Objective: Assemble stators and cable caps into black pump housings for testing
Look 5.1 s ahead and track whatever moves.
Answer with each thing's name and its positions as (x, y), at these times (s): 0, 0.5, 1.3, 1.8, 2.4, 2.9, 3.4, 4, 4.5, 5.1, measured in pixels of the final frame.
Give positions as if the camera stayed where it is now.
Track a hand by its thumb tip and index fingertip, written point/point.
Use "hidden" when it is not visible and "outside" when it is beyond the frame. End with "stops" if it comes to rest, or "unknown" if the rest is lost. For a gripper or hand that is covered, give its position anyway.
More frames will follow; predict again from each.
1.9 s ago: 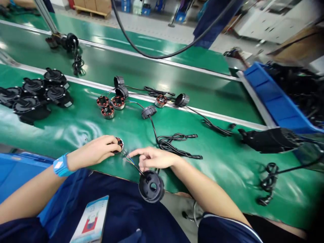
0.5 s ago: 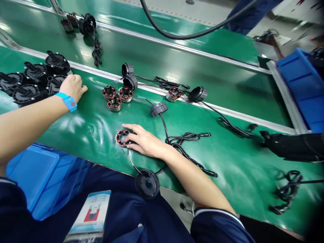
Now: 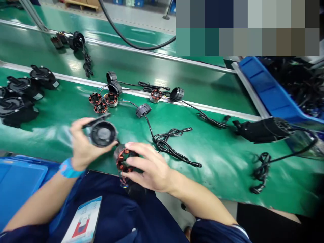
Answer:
copper-wound stator: (125, 159) (132, 143) (125, 143) (121, 141) (118, 133) (116, 137) (122, 144) (121, 144) hidden hidden
black cap with cable: (137, 189) (137, 189) (137, 189) (137, 189) (137, 189) (146, 161) (135, 124) (128, 128) (121, 139) (126, 142)
black pump housing: (103, 133) (125, 140) (121, 140) (117, 140) (116, 135) (114, 139) (121, 147) (120, 147) (117, 149) (127, 148)
left hand: (113, 141)/(88, 119) (138, 156)/(117, 123) (138, 156)/(116, 123) (132, 152)/(112, 121) (131, 139)/(109, 119) (128, 144)/(106, 127) (127, 150)/(118, 147) (123, 154)/(118, 148) (109, 152)/(113, 145) (130, 152)/(133, 126)
right hand: (126, 174)/(126, 160) (124, 156)/(130, 132) (123, 164)/(126, 132) (116, 163)/(122, 131) (119, 188)/(119, 183) (144, 190)/(146, 135) (124, 131)/(142, 108) (125, 142)/(122, 117) (125, 158)/(116, 126) (124, 164)/(118, 126)

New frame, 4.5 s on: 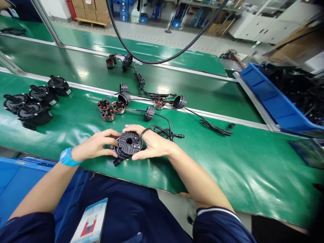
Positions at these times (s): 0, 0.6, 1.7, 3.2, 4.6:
black cap with cable: (130, 142) (133, 146) (133, 149) (229, 152) (319, 144)
black pump housing: (125, 151) (132, 151) (128, 153) (207, 154) (279, 146)
left hand: (117, 155)/(120, 148) (137, 155)/(140, 131) (136, 153)/(132, 138) (176, 168)/(184, 149) (167, 175)/(173, 159)
right hand: (133, 160)/(124, 131) (131, 167)/(126, 131) (129, 164)/(131, 134) (237, 162)/(231, 157) outside

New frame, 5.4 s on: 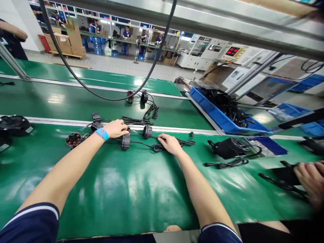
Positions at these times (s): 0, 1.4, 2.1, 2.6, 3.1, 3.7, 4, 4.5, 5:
copper-wound stator: hidden hidden hidden hidden (73, 173) (97, 158) (76, 174) (60, 202) (60, 201)
black cap with cable: (126, 141) (126, 141) (126, 141) (126, 141) (97, 192) (129, 168) (147, 197) (122, 232) (122, 232)
copper-wound stator: (127, 130) hidden (89, 175) stops
black cap with cable: (147, 132) hidden (124, 167) stops
copper-wound stator: (130, 97) (137, 96) (131, 105) (105, 139) stops
right hand: (159, 138)/(158, 138) (138, 103)/(142, 96) (131, 114)/(135, 108) (115, 140)/(116, 130) (105, 215)/(99, 206) (139, 173)/(138, 170) (153, 197)/(155, 205) (118, 200)/(117, 203) (83, 202)/(69, 199)

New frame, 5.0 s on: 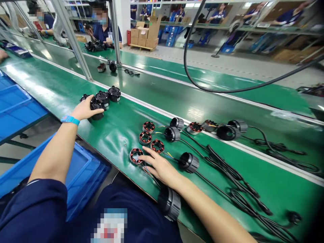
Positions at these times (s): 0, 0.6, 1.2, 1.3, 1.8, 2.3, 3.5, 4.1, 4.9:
copper-wound stator: (136, 156) (146, 163) (169, 192) (169, 193) (169, 189) (174, 189) (179, 180) (179, 182) (187, 187)
black pump housing: (96, 109) (107, 121) (135, 161) (141, 169) (152, 175) (158, 176) (174, 183) stops
black cap with cable: (238, 127) (238, 127) (238, 127) (238, 127) (238, 127) (238, 127) (264, 140) (246, 137) (227, 134)
left hand: (103, 113)/(95, 98) (110, 131)/(109, 113) (123, 155)/(132, 157) (135, 162)/(144, 165) (147, 167)/(158, 173) (146, 173)/(152, 167) (171, 185)/(179, 171) (172, 186)/(180, 172) (178, 202)/(172, 167)
right hand: (146, 167)/(139, 159) (142, 170)/(141, 153) (160, 197)/(171, 175) (160, 200)/(171, 175) (158, 201)/(167, 170) (162, 196)/(174, 177) (241, 124)/(246, 121) (217, 126)/(209, 122) (178, 212)/(190, 174)

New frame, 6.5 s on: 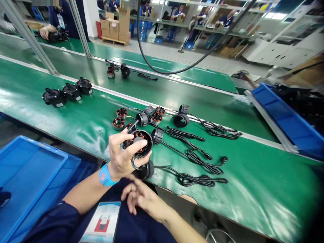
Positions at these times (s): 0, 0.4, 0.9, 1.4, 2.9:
copper-wound stator: (138, 143) (145, 153) (147, 160) (143, 159) hidden
black cap with cable: (145, 169) (195, 181) (172, 141) (152, 153) (142, 166)
black pump housing: (139, 144) (144, 155) (147, 162) (146, 164) (152, 171)
left hand: (146, 148)/(142, 143) (152, 160)/(146, 161) (149, 170)/(145, 163) (140, 168)/(140, 160) (147, 173)/(159, 154)
right hand: (144, 207)/(126, 182) (167, 170)/(187, 148) (161, 149)/(170, 125) (150, 162)/(148, 136) (145, 182)/(152, 138)

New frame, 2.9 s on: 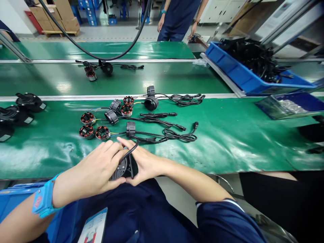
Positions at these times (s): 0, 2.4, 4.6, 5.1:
black cap with cable: (107, 68) (107, 68) (119, 88) (122, 89)
left hand: (124, 174)/(129, 151) (133, 174)/(131, 158) unknown

